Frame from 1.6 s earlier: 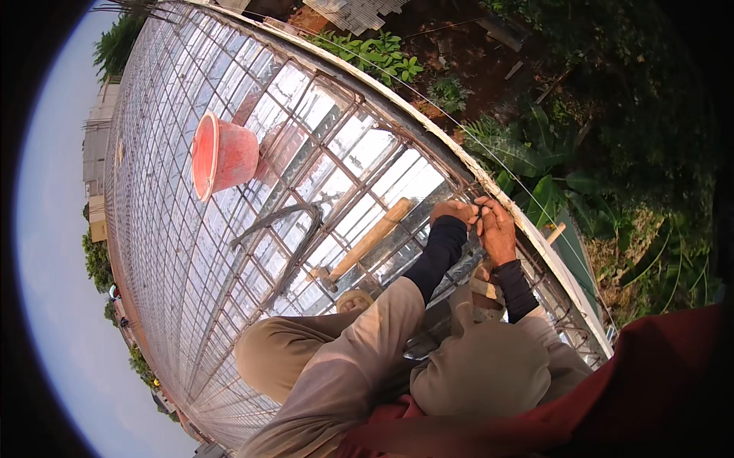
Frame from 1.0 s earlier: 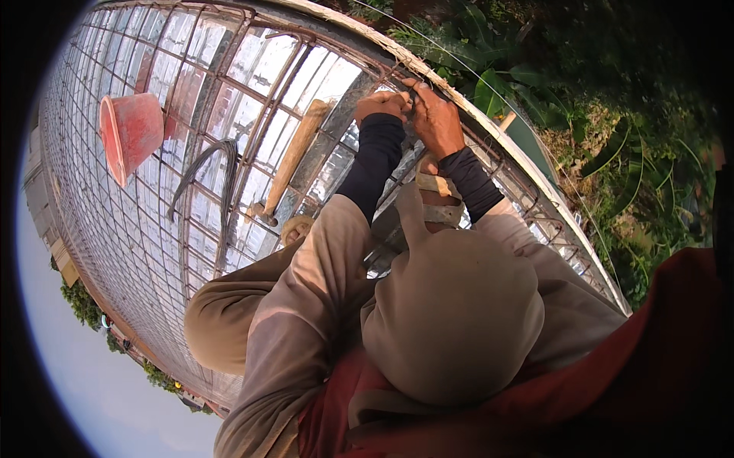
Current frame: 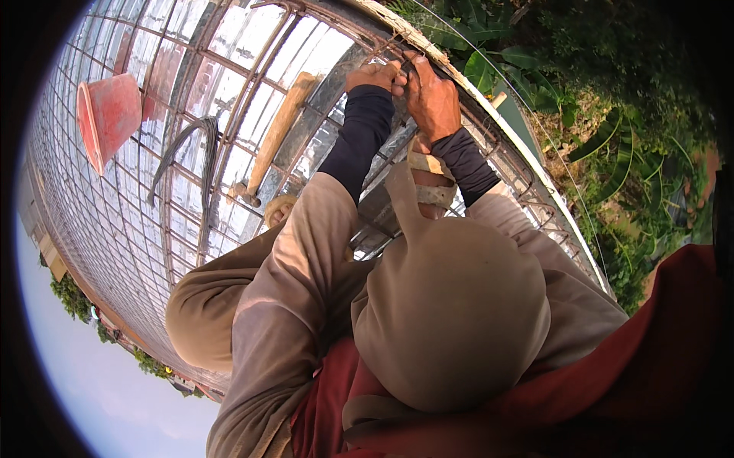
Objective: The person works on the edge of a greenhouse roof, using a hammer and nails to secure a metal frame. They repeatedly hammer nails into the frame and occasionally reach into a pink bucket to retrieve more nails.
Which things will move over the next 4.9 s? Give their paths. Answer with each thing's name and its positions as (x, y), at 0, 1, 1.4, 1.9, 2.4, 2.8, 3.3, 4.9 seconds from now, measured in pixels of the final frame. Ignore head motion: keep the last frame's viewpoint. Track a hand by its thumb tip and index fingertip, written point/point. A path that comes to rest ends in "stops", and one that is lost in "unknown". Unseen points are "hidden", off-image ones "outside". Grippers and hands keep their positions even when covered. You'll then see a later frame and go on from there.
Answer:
left hand: (397, 62)/(398, 73) (394, 64)/(394, 70) (391, 63)/(394, 69) (388, 69)/(385, 69) (390, 79)/(385, 68) (399, 74)/(389, 67) (392, 60)/(381, 60) (405, 75)/(397, 67)
right hand: (409, 78)/(410, 54) (408, 79)/(413, 67) (408, 80)/(408, 75) (406, 88)/(405, 78) (407, 74)/(404, 77) (421, 85)/(417, 73) (413, 82)/(406, 67) (419, 78)/(416, 53)

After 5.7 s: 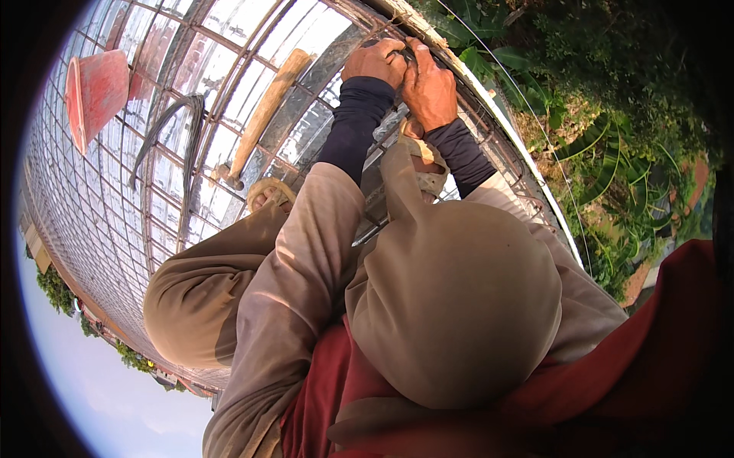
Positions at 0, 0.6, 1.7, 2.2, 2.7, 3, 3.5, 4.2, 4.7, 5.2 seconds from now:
left hand: (398, 58)/(395, 46) (397, 59)/(395, 47) (392, 52)/(383, 53) (396, 56)/(380, 52) (394, 54)/(393, 48) (415, 45)/(411, 43) (420, 42)/(418, 42) (410, 43)/(407, 36) stops
right hand: (409, 65)/(410, 38) (408, 64)/(415, 60) (391, 122)/(396, 117) (393, 117)/(399, 114) (388, 114)/(395, 111) stops

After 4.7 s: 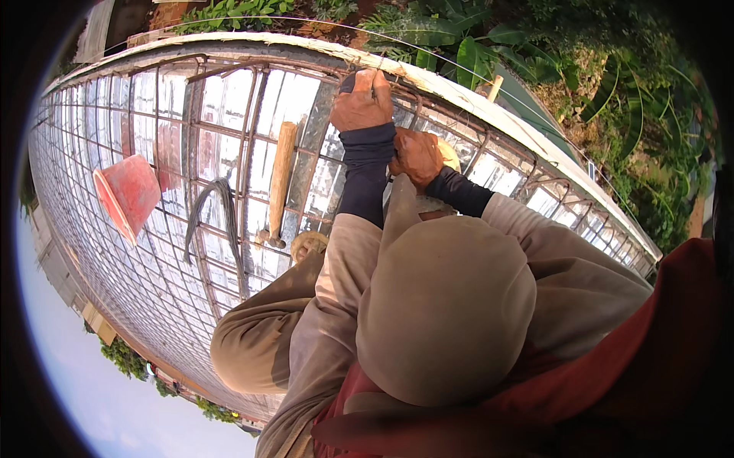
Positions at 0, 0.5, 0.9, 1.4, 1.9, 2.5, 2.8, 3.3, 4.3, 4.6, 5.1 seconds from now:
left hand: (380, 75)/(373, 74) (381, 76)/(373, 76) (381, 82)/(368, 76) (375, 97)/(367, 87) (381, 82)/(375, 88) (376, 95)/(363, 91) (351, 73)/(327, 75) (378, 72)/(321, 57) (387, 74)/(322, 62) (389, 71)/(323, 57) (384, 77)/(327, 58)

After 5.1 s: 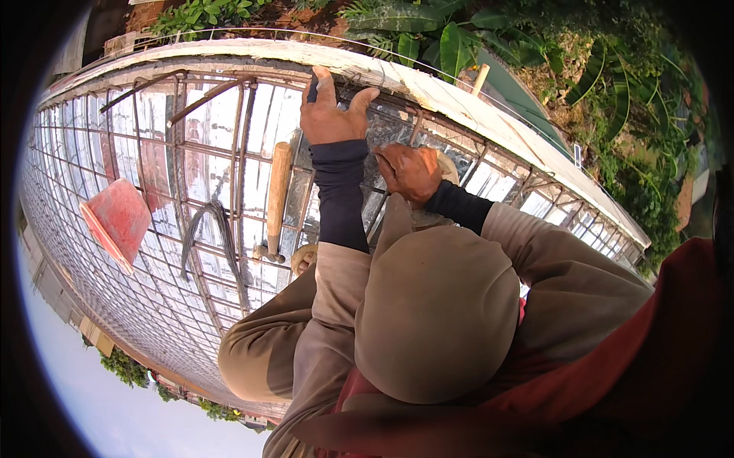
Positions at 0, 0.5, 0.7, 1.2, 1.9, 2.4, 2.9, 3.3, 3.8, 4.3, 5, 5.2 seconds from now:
left hand: (382, 90)/(320, 70) (367, 82)/(325, 68) (368, 80)/(326, 69) (378, 85)/(321, 70) (390, 80)/(323, 66) (380, 90)/(324, 56) (328, 59)/(293, 55) (332, 57)/(307, 47) (328, 61)/(318, 47) (326, 52)/(305, 42) (328, 52)/(301, 43) (326, 52)/(298, 44)
right hand: (380, 162)/(379, 152) (383, 160)/(381, 151) (382, 160)/(381, 151) (382, 160)/(380, 151) (387, 164)/(388, 149) (384, 152)/(390, 149) (386, 152)/(385, 146) (472, 134)/(469, 117) (495, 134)/(498, 126) (495, 134)/(497, 126) (471, 144)/(478, 142) (482, 144)/(488, 143)

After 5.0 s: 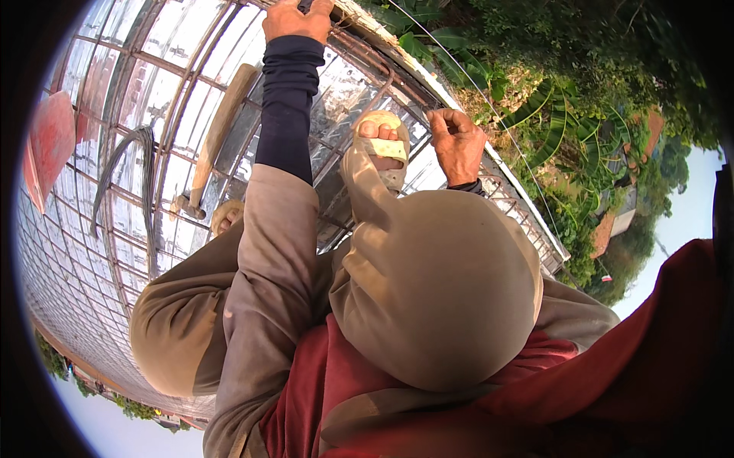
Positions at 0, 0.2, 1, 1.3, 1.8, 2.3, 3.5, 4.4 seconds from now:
bent bundle of tie wire: (141, 140) (141, 140) (141, 140) (141, 140) (141, 140) (141, 140) (140, 155) (147, 386)
wooden-handled hammer: (217, 137) (217, 137) (217, 137) (217, 137) (217, 137) (217, 137) (224, 164) (452, 308)
left hand: outside outside (312, 5)/outside (309, 5)/outside (307, 8)/outside (325, 6)/outside (164, 179)/(159, 179) (151, 388)/(162, 390)
right hand: (432, 115)/(437, 117) (440, 120)/(445, 121) (423, 120)/(428, 127) (451, 106)/(460, 105) (444, 99)/(452, 100) (446, 96)/(454, 96) (240, 157)/(231, 146) (461, 347)/(473, 335)

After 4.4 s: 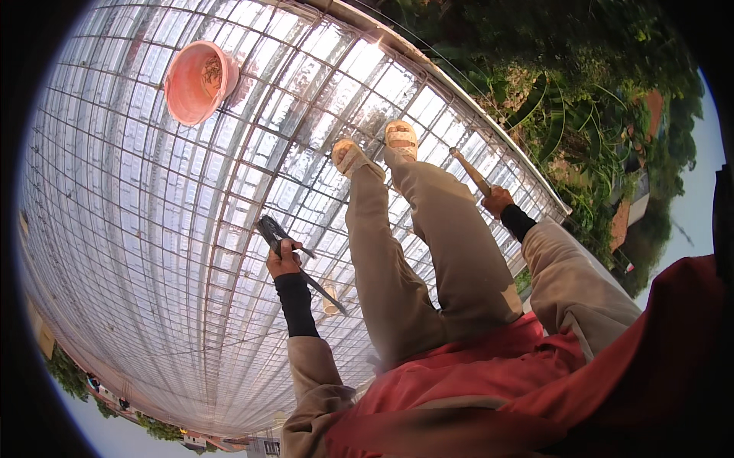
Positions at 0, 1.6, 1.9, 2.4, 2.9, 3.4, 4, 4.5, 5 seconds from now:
pink plastic bucket: (201, 82) (209, 88) (217, 85) (144, 105) (79, 81) (92, 54) (111, 52) (112, 51) (109, 41)
bent bundle of tie wire: (279, 240) (183, 99) (181, 98) (126, 101) (52, 118) (66, 79) (76, 59) (97, 37) (106, 42)
wooden-handled hammer: (476, 177) hidden hidden hidden hidden (259, 117) (211, 83) (233, 3) outside
left hand: (286, 237)/(292, 243) (188, 122)/(177, 111) (189, 123)/(179, 111) (140, 117)/(143, 117) (65, 120)/(67, 124) (67, 91)/(66, 98) (75, 71)/(74, 75) (91, 55)/(90, 51) (85, 67)/(92, 56)
right hand: (486, 200)/(492, 198) (336, 293)/(353, 298) (314, 288)/(335, 293) (288, 258)/(312, 262) (264, 232)/(287, 239) (232, 155)/(247, 169) (180, 116)/(196, 126) (217, 23)/(234, 22) outside

